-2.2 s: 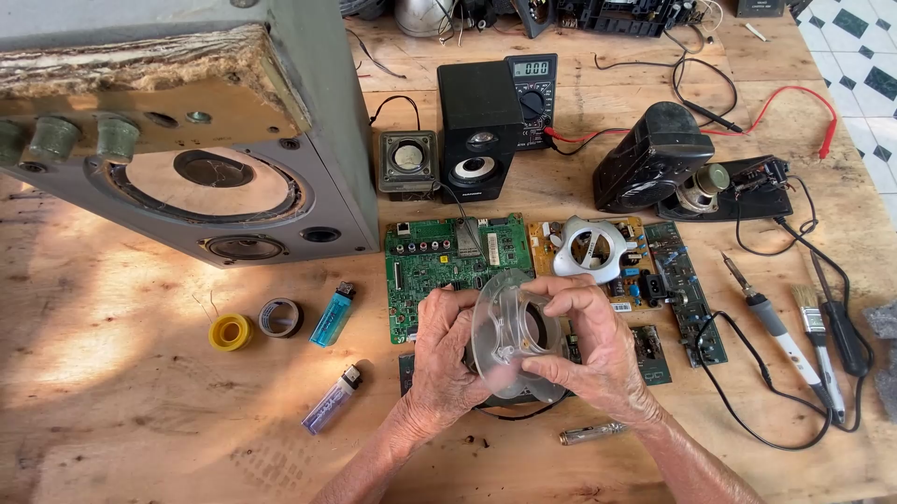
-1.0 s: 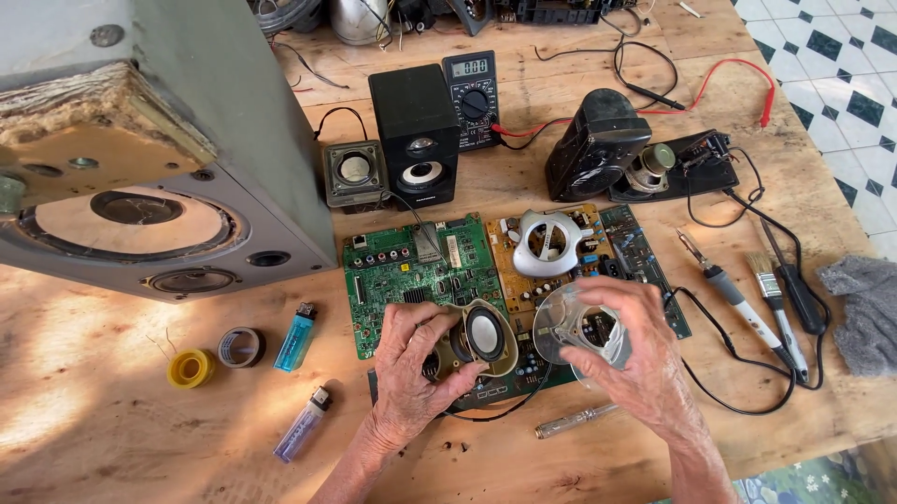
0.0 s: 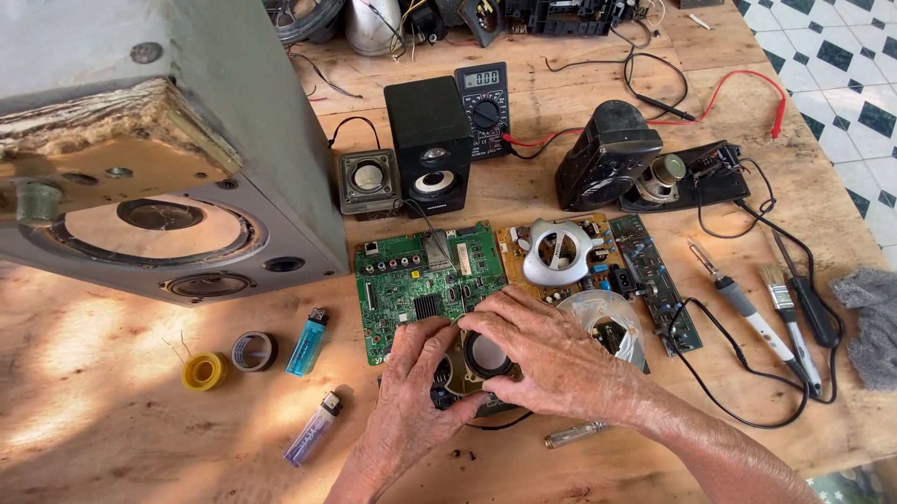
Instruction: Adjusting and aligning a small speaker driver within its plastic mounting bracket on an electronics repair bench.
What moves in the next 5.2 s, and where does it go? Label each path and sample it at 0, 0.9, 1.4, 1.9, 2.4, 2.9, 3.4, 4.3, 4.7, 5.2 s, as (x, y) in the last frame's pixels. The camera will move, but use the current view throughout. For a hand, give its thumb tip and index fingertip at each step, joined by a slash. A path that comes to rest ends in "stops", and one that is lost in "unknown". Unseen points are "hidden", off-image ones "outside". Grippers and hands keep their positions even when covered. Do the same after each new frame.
clear plastic mounting bracket: (603, 330) (603, 330) (603, 330) (603, 330) (603, 330) (603, 330) (607, 337) (526, 378) (506, 387) (514, 405)
small speaker driver with silver cone: (488, 351) (487, 357) (490, 351) (469, 316) (467, 324) (469, 332) stops
apple-shaped speaker housing with beige interior: (464, 367) (464, 372) (469, 366) (454, 328) (455, 336) (476, 329) (481, 331) (467, 327) stops
left hand: (491, 390)/(460, 327) (489, 389)/(457, 336) (497, 380)/(468, 310) (480, 340)/(452, 279) (484, 348)/(452, 285) (478, 361)/(454, 288) (481, 369)/(458, 286) (510, 421)/(495, 357) (481, 428)/(474, 376) (479, 438)/(479, 394)
right hand: (487, 377)/(465, 325) (482, 391)/(469, 333) (486, 394)/(470, 329) (472, 351)/(451, 295) (477, 354)/(448, 304) (570, 310)/(561, 276) (614, 328)/(628, 317) (536, 366)/(557, 350) (567, 360)/(564, 338) (550, 372)/(536, 354)

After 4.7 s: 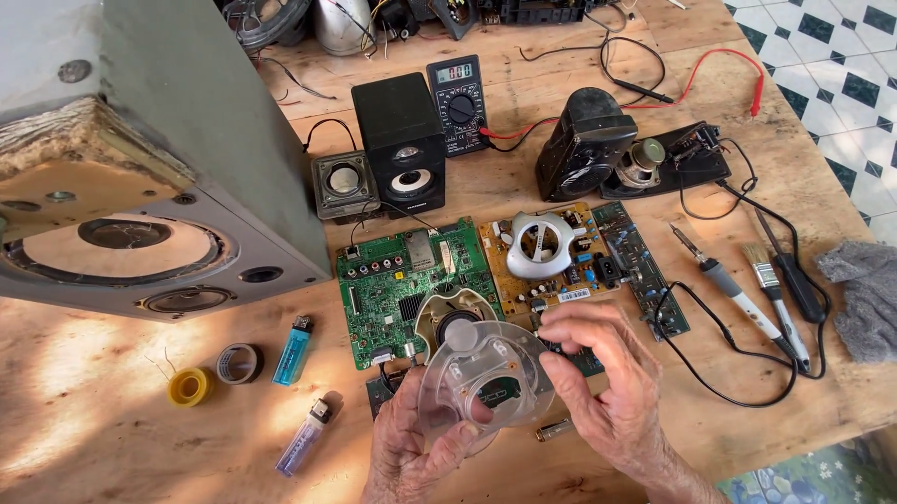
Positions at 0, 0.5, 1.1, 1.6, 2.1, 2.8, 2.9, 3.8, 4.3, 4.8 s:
clear plastic mounting bracket: (486, 385) (496, 403) (481, 417) (483, 428) (499, 452) (460, 325) (459, 327) (453, 332) stops
left hand: (468, 426)/(460, 374) (467, 436)/(467, 391) (463, 444)/(457, 417) (476, 461)/(459, 415) (481, 476)/(482, 451) (466, 384)/(405, 297) (465, 383)/(405, 300) (470, 404)/(405, 298) (467, 396)/(406, 299) (462, 387)/(404, 301)
right hand: (549, 353)/(545, 331) (535, 365)/(521, 348) (524, 402)/(518, 362) (512, 435)/(519, 372) (547, 459)/(555, 414) (484, 322)/(495, 277) (478, 323)/(490, 281) (476, 323)/(485, 285) (479, 324)/(489, 288) (496, 311)/(479, 292)

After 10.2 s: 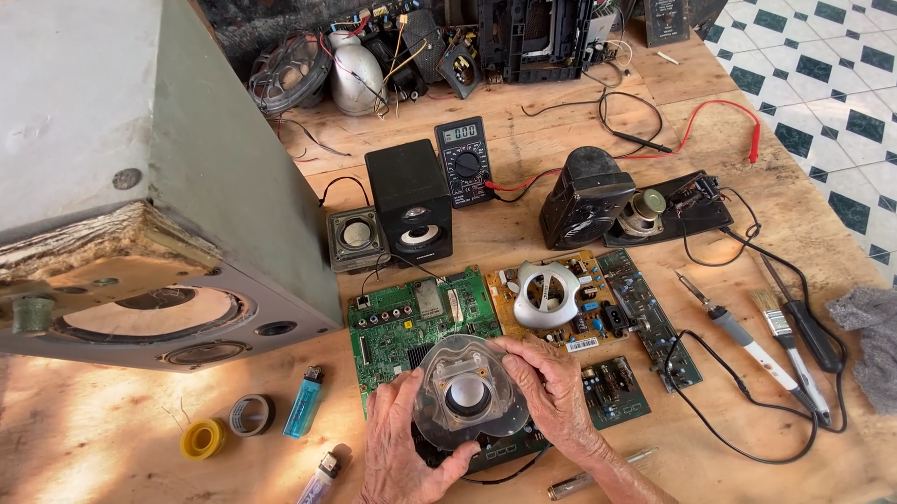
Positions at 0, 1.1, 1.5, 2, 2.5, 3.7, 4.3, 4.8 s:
clear plastic mounting bracket: (468, 391) (472, 404) (469, 398) (510, 374) (537, 326) (527, 331) stops
left hand: (476, 444)/(421, 371) (426, 415)/(419, 384) (429, 407)/(428, 387) (404, 410)/(430, 371) (477, 419)/(458, 360) (477, 419)/(463, 359) (473, 415)/(464, 361) (472, 424)/(452, 358)
right hand: (508, 361)/(494, 341) (518, 375)/(513, 349) (511, 370)/(508, 347) (556, 352)/(542, 340) (588, 322)/(583, 311) (579, 322)/(570, 309) stops

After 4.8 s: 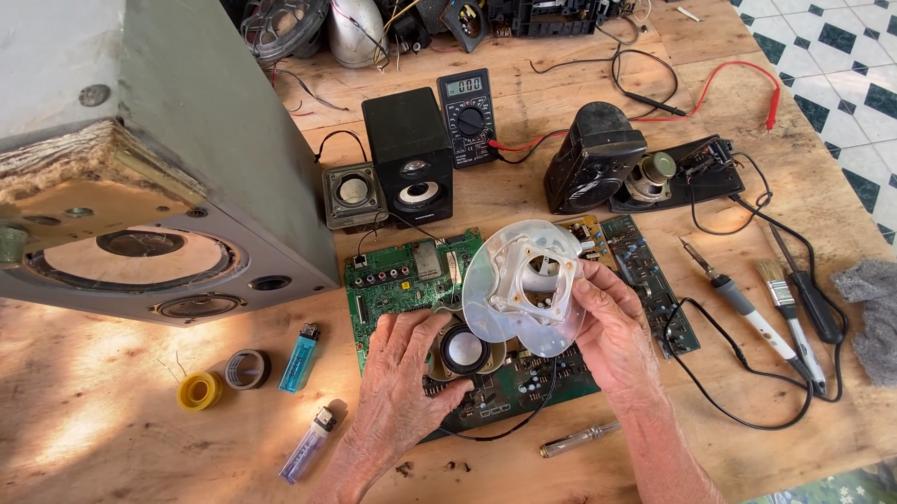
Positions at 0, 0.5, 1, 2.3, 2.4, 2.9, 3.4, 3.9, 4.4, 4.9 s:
clear plastic mounting bracket: (526, 288) (520, 289) (585, 320) (587, 379) (594, 376) (584, 392) stops
small speaker driver with silver cone: (464, 349) (464, 349) (462, 350) (461, 347) (460, 348) (462, 352) (458, 343) (469, 336) (456, 351) (459, 314)
left hand: (465, 383)/(447, 317) (470, 380)/(452, 315) (470, 376)/(456, 317) (477, 373)/(458, 320) (475, 375)/(460, 321) (467, 373)/(463, 322) (461, 374)/(452, 305) (453, 373)/(444, 310) (435, 377)/(423, 300) (449, 367)/(424, 302)
right hand: (579, 283)/(571, 269) (578, 284)/(568, 271) (647, 306)/(630, 294) (624, 342)/(619, 329) (608, 336)/(602, 323) (473, 333)/(453, 298) (463, 325)/(455, 316) (466, 314)/(464, 317) (455, 324)/(431, 310) (486, 306)/(468, 284)

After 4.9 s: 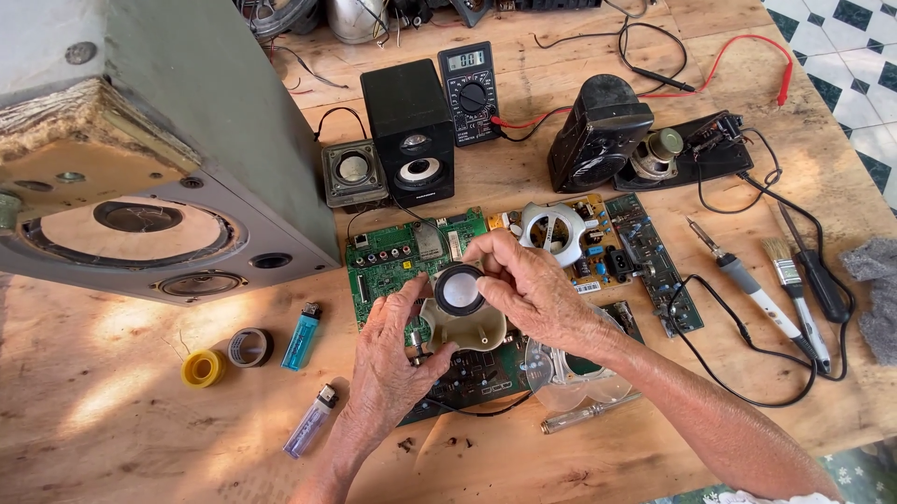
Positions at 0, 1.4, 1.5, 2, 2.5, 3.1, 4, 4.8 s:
small speaker driver with silver cone: (460, 290) (463, 323) (461, 323) (464, 325) (465, 327) (465, 325) (460, 336) (465, 329)
left hand: (450, 344)/(425, 278) (462, 350)/(444, 294) (465, 349)/(446, 295) (463, 349)/(446, 300) (463, 357)/(446, 292) (457, 352)/(448, 297) (454, 362)/(440, 306) (460, 359)/(445, 301)
right hand: (487, 282)/(469, 260) (480, 357)/(474, 292) (483, 353)/(474, 295) (482, 348)/(482, 298) (482, 351)/(484, 298) (484, 347)/(481, 302) (481, 360)/(474, 304) (481, 350)/(482, 301)

